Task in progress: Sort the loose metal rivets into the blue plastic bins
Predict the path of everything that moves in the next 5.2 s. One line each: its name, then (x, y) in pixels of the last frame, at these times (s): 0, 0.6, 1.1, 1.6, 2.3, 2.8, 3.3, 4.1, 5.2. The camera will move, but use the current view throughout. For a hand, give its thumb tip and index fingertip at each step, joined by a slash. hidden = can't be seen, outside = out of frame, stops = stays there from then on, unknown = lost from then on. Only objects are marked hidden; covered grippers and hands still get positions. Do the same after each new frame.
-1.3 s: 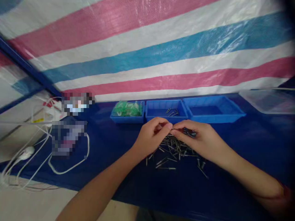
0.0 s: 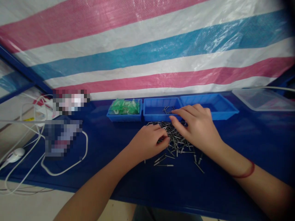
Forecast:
metal rivet: hidden hidden (167, 131) (168, 127) (165, 106) hidden hidden hidden hidden
left hand: (168, 140)/(165, 143) (170, 150)/(168, 149) (166, 131)/(167, 133) (166, 129)/(167, 128) (161, 129)/(162, 125) (160, 142)/(161, 141) (159, 137)/(158, 139) (168, 132)/(168, 133) (161, 140)/(161, 139)
right hand: (172, 119)/(172, 114) (173, 128)/(170, 127) (168, 134)/(166, 138) (168, 133)/(165, 132) (167, 109)/(167, 110) (175, 124)/(171, 122) (173, 128)/(169, 129) (170, 131)/(167, 129) (176, 122)/(177, 126)

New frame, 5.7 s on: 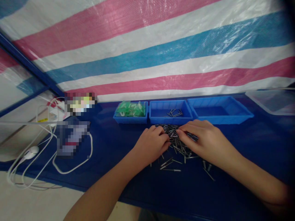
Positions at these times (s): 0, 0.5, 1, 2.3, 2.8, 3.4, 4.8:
metal rivet: hidden (172, 134) (174, 130) (168, 112) hidden hidden hidden
left hand: (171, 144)/(166, 143) (171, 134)/(171, 138) (177, 137)/(175, 138) (168, 132)/(165, 130) (168, 145)/(167, 147) (173, 133)/(172, 132) (177, 156)/(175, 150)
right hand: (179, 133)/(180, 137) (174, 139)/(172, 139) (175, 132)/(174, 134) (171, 111)/(173, 112) (178, 129)/(175, 124) (175, 132)/(175, 133) (175, 125)/(176, 123)

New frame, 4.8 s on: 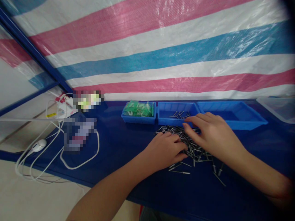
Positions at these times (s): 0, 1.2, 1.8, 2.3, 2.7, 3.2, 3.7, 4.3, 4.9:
metal rivet: hidden hidden (187, 135) (186, 133) (186, 136) (190, 113) hidden hidden hidden
left hand: (187, 157)/(184, 151) (187, 154)/(186, 150) (182, 137)/(182, 139) (187, 139)/(186, 140) (191, 141)/(184, 141) (180, 131)/(177, 126) (178, 145)/(176, 143) (180, 138)/(176, 139) (186, 137)/(186, 140)
right hand: (185, 126)/(186, 124) (190, 136)/(189, 138) (188, 138)/(184, 137) (190, 135)/(187, 136) (191, 138)/(187, 138) (194, 120)/(193, 120) (197, 128)/(195, 128) (190, 136)/(188, 137) (190, 135)/(187, 134)

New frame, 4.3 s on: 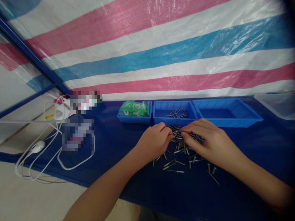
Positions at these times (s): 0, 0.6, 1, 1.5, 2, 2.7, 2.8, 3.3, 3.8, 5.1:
metal rivet: hidden (179, 131) (178, 132) (179, 118) hidden hidden hidden hidden hidden hidden
metal rivet: hidden hidden hidden hidden hidden hidden hidden hidden (177, 132) (180, 115)
left hand: (174, 137)/(170, 138) (179, 137)/(179, 139) (181, 139)/(179, 138) (176, 132)/(173, 126) (183, 154)/(182, 148) (177, 146)/(175, 144) (179, 146)/(175, 144) (180, 144)/(177, 142) (175, 136)/(174, 135) (176, 132)/(172, 121)
right hand: (183, 135)/(181, 137) (183, 134)/(181, 134) (182, 135)/(180, 134) (186, 124)/(184, 125) (186, 120)/(186, 117) (185, 131)/(183, 132) (185, 131)/(183, 132) (185, 131)/(183, 132) (183, 134)/(182, 134) (186, 121)/(183, 121)

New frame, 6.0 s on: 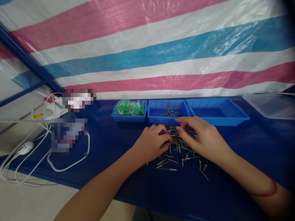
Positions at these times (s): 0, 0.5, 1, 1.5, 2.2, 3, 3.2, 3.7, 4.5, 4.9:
left hand: (170, 145)/(170, 143) (173, 143)/(173, 139) (170, 138)/(167, 137) (172, 135)/(172, 134) (178, 139)/(174, 138) (164, 145)/(163, 147) (164, 156)/(165, 156) (169, 154)/(166, 155) (169, 141)/(168, 142) (171, 133)/(171, 130)
right hand: (179, 129)/(176, 122) (178, 131)/(174, 125) (174, 138)/(172, 136) (177, 136)/(176, 138) (176, 134)/(176, 135) (181, 120)/(180, 118) (182, 124)/(180, 123) (178, 131)/(176, 131) (175, 137)/(175, 143) (174, 137)/(171, 138)

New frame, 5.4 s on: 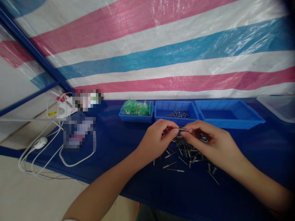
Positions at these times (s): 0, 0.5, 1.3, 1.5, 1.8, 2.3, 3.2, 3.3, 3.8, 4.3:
metal rivet: (182, 130) (184, 115) hidden hidden hidden hidden hidden hidden hidden hidden
metal rivet: hidden hidden hidden hidden (178, 131) (182, 132) (185, 117) hidden hidden hidden
left hand: (177, 131)/(179, 131) (182, 140)/(181, 126) (187, 158)/(184, 156) (185, 154)/(184, 153) (176, 130)/(177, 133) (183, 136)/(181, 134) (180, 135)/(179, 125) (179, 136)/(180, 128) (186, 156)/(183, 149) (181, 140)/(179, 141)
right hand: (184, 134)/(184, 133) (186, 120)/(185, 118) (190, 130)/(187, 129) (189, 131)/(186, 131) (183, 140)/(181, 143) (178, 138)/(179, 145) (188, 121)/(189, 123) (185, 120)/(187, 119) (193, 125)/(190, 126) (188, 137)/(185, 139)

